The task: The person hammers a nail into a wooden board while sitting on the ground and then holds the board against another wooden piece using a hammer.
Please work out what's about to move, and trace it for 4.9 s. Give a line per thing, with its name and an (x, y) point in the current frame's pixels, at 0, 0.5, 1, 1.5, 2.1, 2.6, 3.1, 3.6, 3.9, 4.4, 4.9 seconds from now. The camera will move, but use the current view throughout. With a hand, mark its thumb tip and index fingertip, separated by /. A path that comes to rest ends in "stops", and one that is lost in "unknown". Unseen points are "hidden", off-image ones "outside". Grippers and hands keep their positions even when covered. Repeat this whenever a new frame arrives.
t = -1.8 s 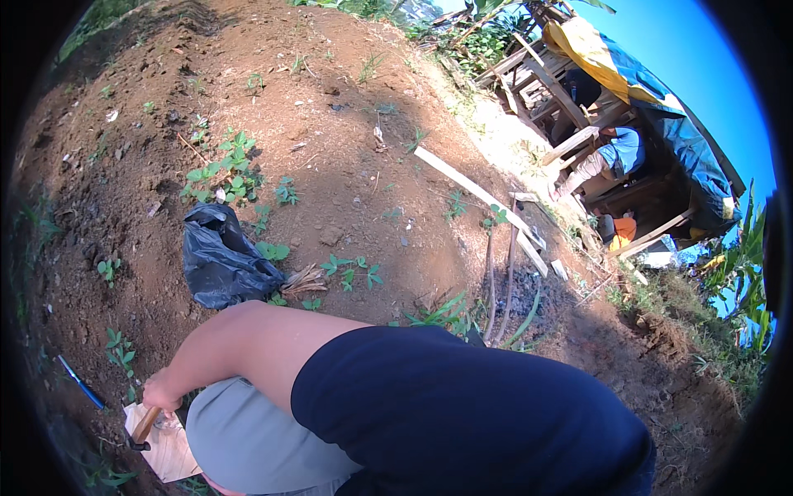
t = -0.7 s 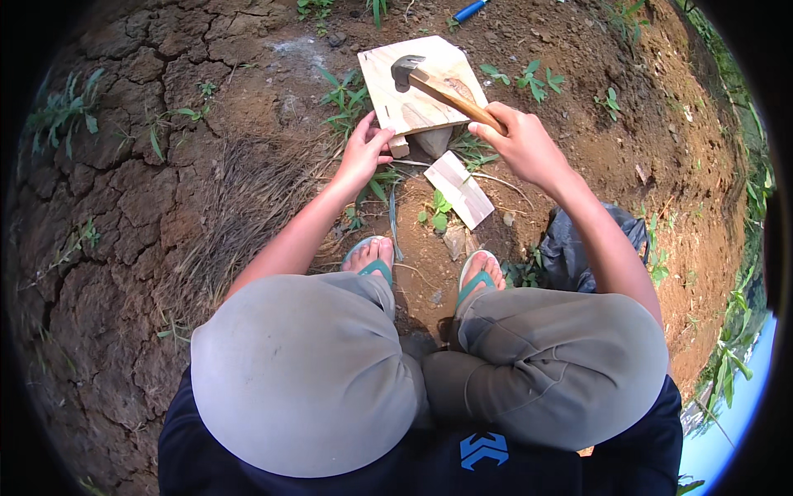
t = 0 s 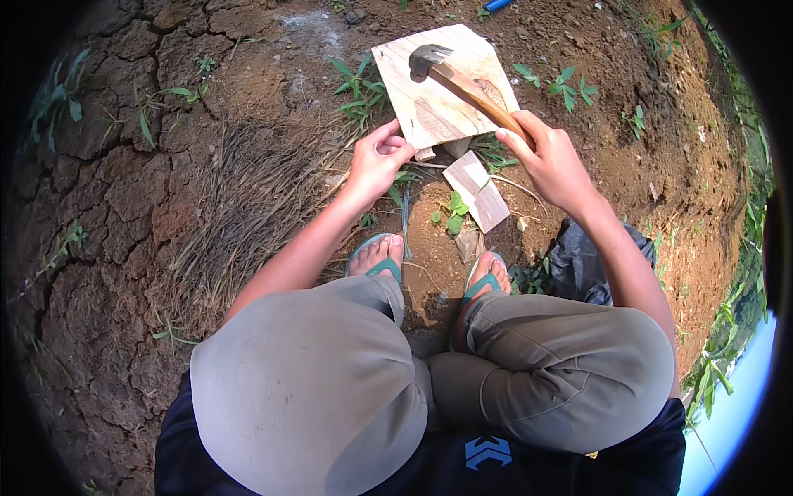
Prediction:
claw hammer with wooden handle: (463, 89) (449, 100) (466, 96) (461, 111) (458, 107) (485, 114) (540, 91) (542, 122) (510, 166) (533, 182) (540, 139)
large knotted wooden board with a cut corner: (444, 87) (446, 85) (450, 89) (452, 88) (443, 88) (452, 89) (443, 91) (428, 74) (357, 48) (440, 85) (460, 121)
small rectangular wooden plank with pinkish grain: (476, 192) (476, 192) (476, 192) (476, 192) (476, 192) (476, 192) (476, 192) (476, 192) (476, 192) (467, 213) (475, 215)
left hand: (415, 145)/(403, 118) (417, 139)/(404, 107) (414, 130)/(411, 99) (416, 143)/(412, 109) (363, 89)/(370, 65) (417, 44)/(405, 43) (422, 52)/(392, 49) (341, 27)/(329, 38) (250, 43)/(258, 53) (329, 72)/(342, 76) (390, 127)/(391, 127)
right hand: (501, 133)/(506, 125) (486, 143)/(494, 137) (495, 144)/(501, 134) (494, 152)/(500, 149) (502, 145)/(513, 140) (523, 152)/(526, 144) (557, 137)/(549, 136) (527, 166)/(538, 166) (514, 201)/(512, 204) (535, 220)/(529, 231) (531, 178)/(522, 186)

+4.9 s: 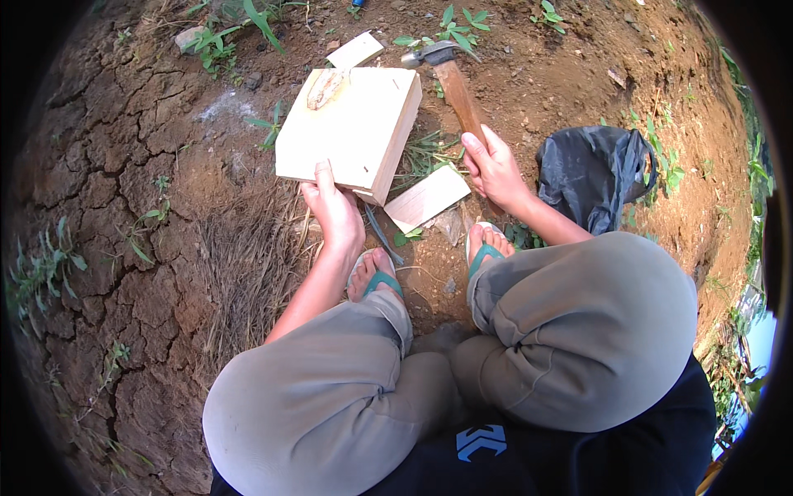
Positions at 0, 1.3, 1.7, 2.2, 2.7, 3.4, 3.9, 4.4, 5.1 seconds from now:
claw hammer with wooden handle: (456, 94) (433, 88) (421, 78) (482, 95) (464, 100) (467, 110) (482, 102) (519, 94) (522, 96)
large knotted wooden board with a cut corner: (349, 129) (367, 136) (371, 130) (371, 132) (376, 132) (373, 136) (370, 136) (372, 133) (375, 131)
left hand: (316, 161)/(322, 159) (341, 157)/(332, 155) (349, 146)/(332, 147) (353, 123)/(327, 124) (351, 120)/(327, 119) (348, 122)/(327, 118) (343, 126)/(323, 119) (314, 118)/(320, 128) (316, 117)/(321, 128)
right hand: (467, 136)/(465, 148) (404, 154)/(428, 122) (413, 136)/(428, 103) (490, 135)/(500, 121) (480, 138)/(487, 130) (481, 145)/(488, 132) (487, 140)/(493, 134) (495, 141)/(504, 128) (484, 134)/(493, 128)

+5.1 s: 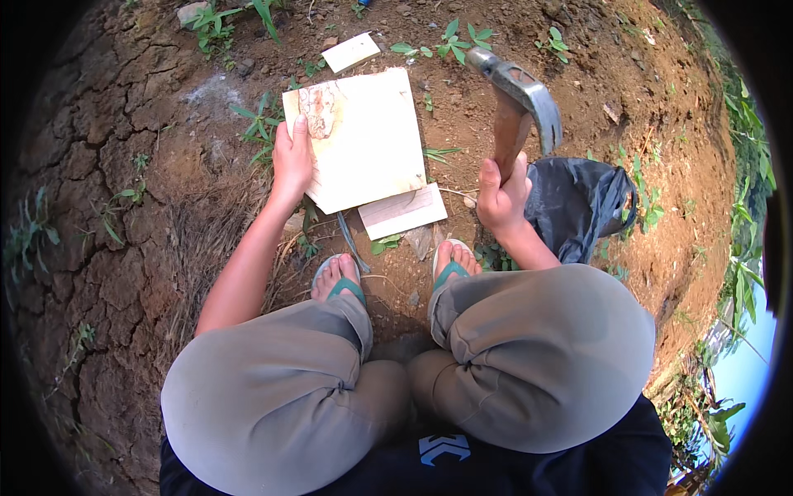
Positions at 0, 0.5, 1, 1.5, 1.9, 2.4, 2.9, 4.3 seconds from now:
claw hammer with wooden handle: (512, 120) (454, 134) (475, 118) (461, 110) (486, 107) (451, 120) (483, 117) (465, 117)

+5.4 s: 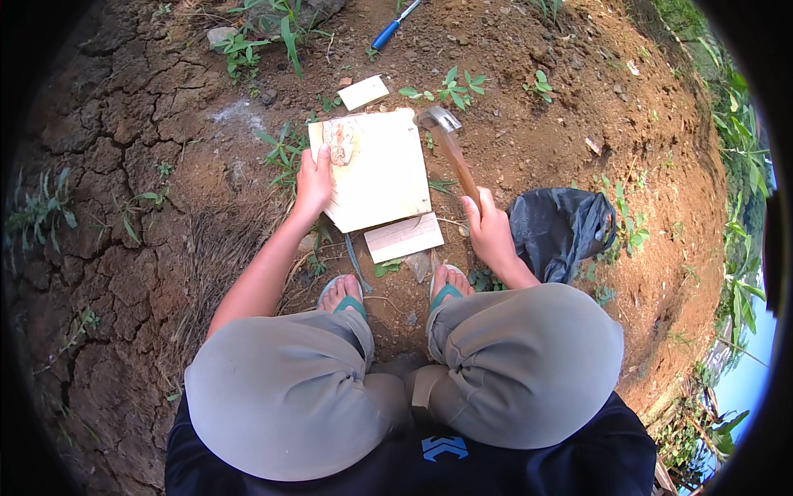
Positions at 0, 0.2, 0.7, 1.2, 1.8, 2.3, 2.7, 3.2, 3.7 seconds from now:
claw hammer with wooden handle: (454, 155) (450, 146) (449, 159) (521, 146) (457, 147) (472, 151) (533, 164) (448, 162) (449, 165)
right hand: (466, 199)/(471, 191) (471, 191)/(477, 184) (460, 207)/(465, 203) (483, 193)/(489, 190) (477, 187)/(483, 184) (472, 192)/(479, 192) (482, 196)/(490, 188) (466, 196)/(470, 194) (464, 203)/(472, 204)

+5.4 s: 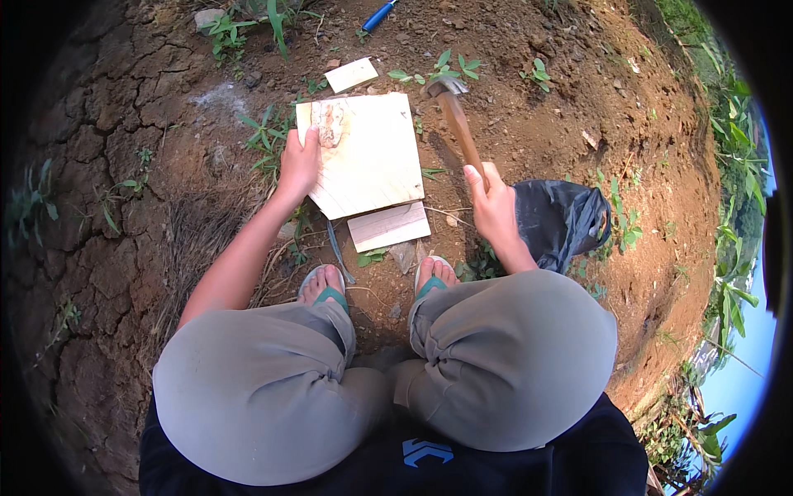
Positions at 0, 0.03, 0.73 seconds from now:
claw hammer with wooden handle: (460, 126) (478, 118) (509, 135)

